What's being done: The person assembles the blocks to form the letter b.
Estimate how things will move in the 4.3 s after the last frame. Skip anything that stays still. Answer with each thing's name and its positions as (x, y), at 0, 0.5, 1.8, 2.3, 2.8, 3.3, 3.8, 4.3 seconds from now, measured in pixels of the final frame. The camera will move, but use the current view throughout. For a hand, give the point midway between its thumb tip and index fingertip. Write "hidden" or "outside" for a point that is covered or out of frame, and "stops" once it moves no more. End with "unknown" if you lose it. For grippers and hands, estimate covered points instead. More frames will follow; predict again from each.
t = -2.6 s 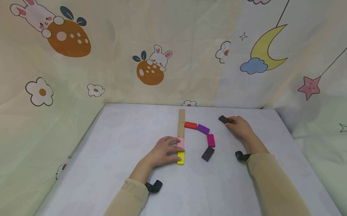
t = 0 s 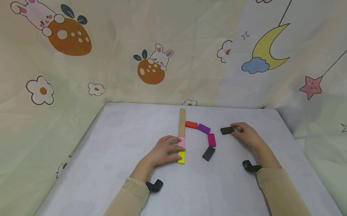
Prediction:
dark brown block: (227, 130) (228, 131) (215, 148) (199, 158) (194, 159) stops
right hand: (234, 129) (234, 130) (222, 151) (205, 160) (199, 161) (198, 161) (208, 156) (206, 157)

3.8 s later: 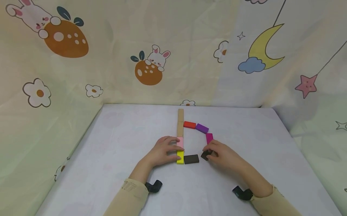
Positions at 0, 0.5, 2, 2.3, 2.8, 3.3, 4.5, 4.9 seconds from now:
right hand: (206, 156) (204, 157) (211, 147) (210, 147) (208, 150) (208, 150) (212, 143) (211, 135)

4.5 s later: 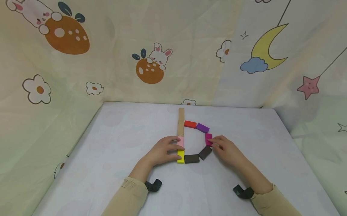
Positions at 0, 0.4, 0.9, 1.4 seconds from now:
right hand: (213, 143) (212, 135) (209, 134) (209, 135)

